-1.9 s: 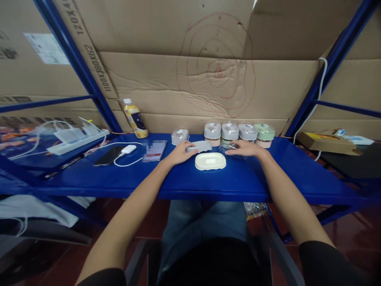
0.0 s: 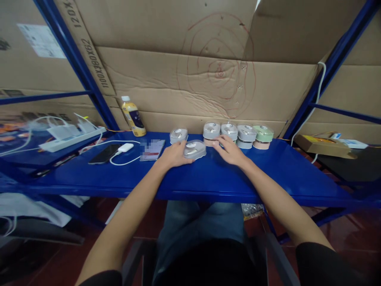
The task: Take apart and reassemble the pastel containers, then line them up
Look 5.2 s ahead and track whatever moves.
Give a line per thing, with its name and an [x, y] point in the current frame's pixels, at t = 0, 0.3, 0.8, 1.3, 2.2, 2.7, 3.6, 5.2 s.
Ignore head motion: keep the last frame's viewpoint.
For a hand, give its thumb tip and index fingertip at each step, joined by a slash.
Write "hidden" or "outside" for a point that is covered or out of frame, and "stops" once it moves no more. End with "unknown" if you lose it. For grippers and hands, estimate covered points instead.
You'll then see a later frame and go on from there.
gray oval container body: [195, 150] [191, 150] [198, 139] stops
clear container lid: [194, 146] [190, 146] [197, 135] [196, 134] [196, 134] [196, 134] [196, 134] hidden
gray oval container body: [179, 137] [179, 137] [179, 137] [180, 136] [215, 162] [207, 147] [214, 162] [193, 128]
clear container lid: [179, 133] [179, 133] [179, 133] [180, 132] [218, 148] [232, 137] [230, 141] [192, 125]
left hand: [195, 161]/[189, 145] [193, 162]/[182, 144] [200, 147]/[193, 137] [187, 145]/[185, 135] [212, 172]/[209, 145] [202, 155]/[202, 152] [211, 172]/[210, 154] [197, 128]/[181, 127]
right hand: [212, 146]/[210, 142] [217, 140]/[218, 148] [215, 142]/[215, 149] [213, 144]/[214, 151] [216, 158]/[213, 140] [225, 141]/[227, 135] [221, 147]/[222, 140] [282, 125]/[277, 126]

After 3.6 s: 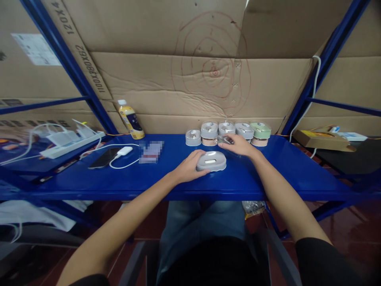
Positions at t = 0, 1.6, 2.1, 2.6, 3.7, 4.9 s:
gray oval container body: [193, 138] [193, 138] [194, 141] [178, 142] [172, 141] [172, 141]
gray oval container body: [211, 161] [189, 128] [193, 130] [177, 130] [172, 131] [172, 131]
clear container lid: [226, 140] [189, 125] [193, 127] [177, 127] hidden hidden
gray oval container with clear lid: [209, 130] [209, 130] [209, 131] [193, 130] [189, 130] [189, 130]
pink oval container with clear lid: [209, 142] [209, 142] [209, 143] [194, 142] hidden [189, 142]
gray oval container with clear lid: [226, 129] [226, 129] [226, 130] [210, 130] [206, 130] [206, 130]
green oval container with clear lid: [225, 141] [225, 141] [226, 142] [210, 142] hidden [206, 141]
gray oval container body: [244, 131] [244, 131] [243, 131] [227, 131] [222, 130] [222, 130]
gray oval container body: [242, 142] [242, 142] [242, 142] [226, 142] hidden [223, 142]
green oval container body: [261, 131] [261, 131] [260, 131] [243, 131] [220, 140] [209, 156]
clear container lid: hidden hidden [260, 127] [244, 127] [222, 135] [233, 138]
pink oval container body: [260, 142] [260, 142] [259, 142] [242, 141] [237, 138] [237, 138]
left hand: [210, 171]/[208, 154] [195, 127]/[178, 127] [189, 125]/[185, 126] [171, 126]/[169, 127] [205, 151]/[204, 137] [207, 166]/[213, 152]
right hand: [218, 145]/[220, 139] [279, 121]/[275, 122] unknown

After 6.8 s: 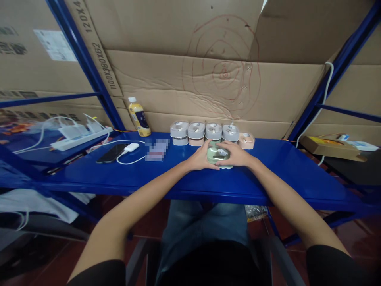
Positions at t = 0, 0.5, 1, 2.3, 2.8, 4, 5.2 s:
green oval container body: [218, 156] [219, 156] [220, 157] [269, 145] [259, 142] [263, 142] [263, 142]
clear container lid: [219, 152] [220, 152] [221, 153] [269, 141] [259, 138] [263, 138] [263, 138]
pink oval container body: [246, 141] [246, 141] [246, 141] [246, 141] [246, 141] [248, 160] [213, 149]
clear container lid: [246, 137] [246, 137] [246, 137] [246, 137] [246, 137] [245, 153] [234, 144]
left hand: [220, 171]/[214, 138] [222, 171]/[216, 137] [222, 170]/[216, 137] [215, 167]/[215, 149] [215, 167]/[214, 149] [215, 169]/[215, 148] [208, 155]/[208, 156]
right hand: [216, 165]/[212, 145] [218, 165]/[213, 145] [217, 164]/[212, 144] [264, 139]/[274, 139] [260, 135]/[267, 132] [235, 156]/[244, 147] [234, 147]/[233, 138]

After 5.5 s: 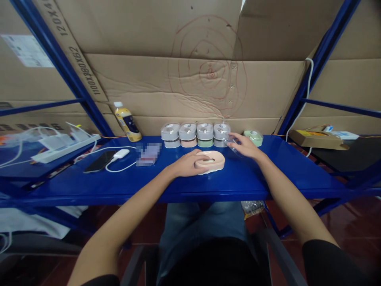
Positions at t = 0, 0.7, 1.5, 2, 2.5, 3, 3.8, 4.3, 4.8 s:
gray oval container body: [222, 131] [222, 131] [222, 131] [222, 131] [221, 132] [218, 135] [208, 158] [206, 155] [197, 147]
clear container lid: hidden hidden hidden hidden [221, 128] [219, 130] [208, 153] [222, 139] [226, 141]
cream scalloped container base: hidden hidden hidden hidden hidden [215, 140] [207, 165] stops
pink oval container body: [210, 161] [212, 163] [222, 163] [238, 141] [237, 140] stops
clear container lid: [229, 141] [213, 159] [223, 159] [238, 138] hidden hidden [237, 135] stops
cream scalloped container base: [210, 170] [210, 170] [220, 172] hidden hidden hidden hidden hidden hidden
left hand: [208, 171]/[211, 161] [211, 178]/[208, 145] [207, 167]/[204, 145] [206, 166]/[204, 148] [205, 165]/[204, 149] [205, 154]/[203, 143] [209, 168]/[207, 146] [205, 159]/[207, 158] [195, 149]/[193, 153]
right hand: [227, 144]/[227, 134] [213, 172]/[205, 153] [230, 178]/[221, 155] [233, 148]/[240, 137] [223, 143]/[224, 124] [228, 140]/[224, 127] [208, 166]/[205, 146] [220, 145]/[221, 136] unknown

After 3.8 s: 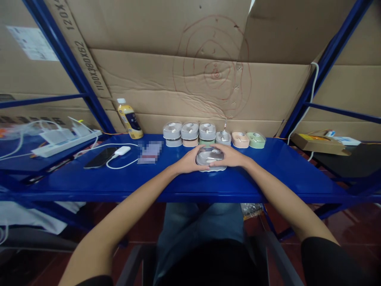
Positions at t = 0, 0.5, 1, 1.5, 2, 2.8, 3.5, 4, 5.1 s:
gray oval container body: [210, 158] [209, 155] [199, 147] [210, 158] [210, 160] [210, 160] [232, 134] [255, 132] [258, 133]
clear container lid: [210, 153] [225, 140] [229, 142] [233, 144] [211, 155] [210, 155] [234, 131] [255, 129] [257, 130]
gray oval container body: [223, 139] [223, 139] [223, 139] [223, 139] [223, 139] [223, 139] [223, 139] [223, 139] [212, 161]
clear container lid: [223, 135] [223, 135] [223, 135] [223, 135] [223, 135] [223, 135] [223, 135] [223, 135] [210, 155]
left hand: [211, 169]/[210, 146] [207, 159]/[208, 158] [197, 149]/[195, 153] [209, 165]/[209, 158] [210, 171]/[207, 144] [209, 170]/[205, 145] [206, 160]/[203, 144] [206, 161]/[204, 148] [207, 173]/[207, 144]
right hand: [210, 166]/[207, 146] [223, 145]/[224, 137] unknown

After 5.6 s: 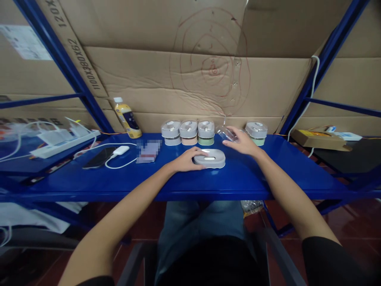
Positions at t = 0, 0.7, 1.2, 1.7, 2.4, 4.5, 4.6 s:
gray oval container with clear lid: [206, 130] [206, 130] [206, 130] [206, 130] [206, 130] [208, 156] [208, 157]
gray oval container body: [210, 159] [201, 147] [209, 158] [208, 160] [222, 155] [223, 137] [223, 137]
clear container lid: [227, 133] [225, 138] [224, 140] [208, 155] [222, 151] [223, 133] [223, 133]
left hand: [205, 168]/[208, 154] [198, 155]/[197, 151] [206, 169]/[206, 146] [206, 172]/[204, 142] [201, 156]/[198, 142] [211, 169]/[206, 145] [210, 170]/[208, 144]
right hand: [220, 143]/[223, 128] [222, 142]/[223, 137] [218, 148]/[218, 137] [206, 169]/[202, 148] [223, 165]/[215, 146] [214, 169]/[204, 144] [208, 171]/[201, 144]

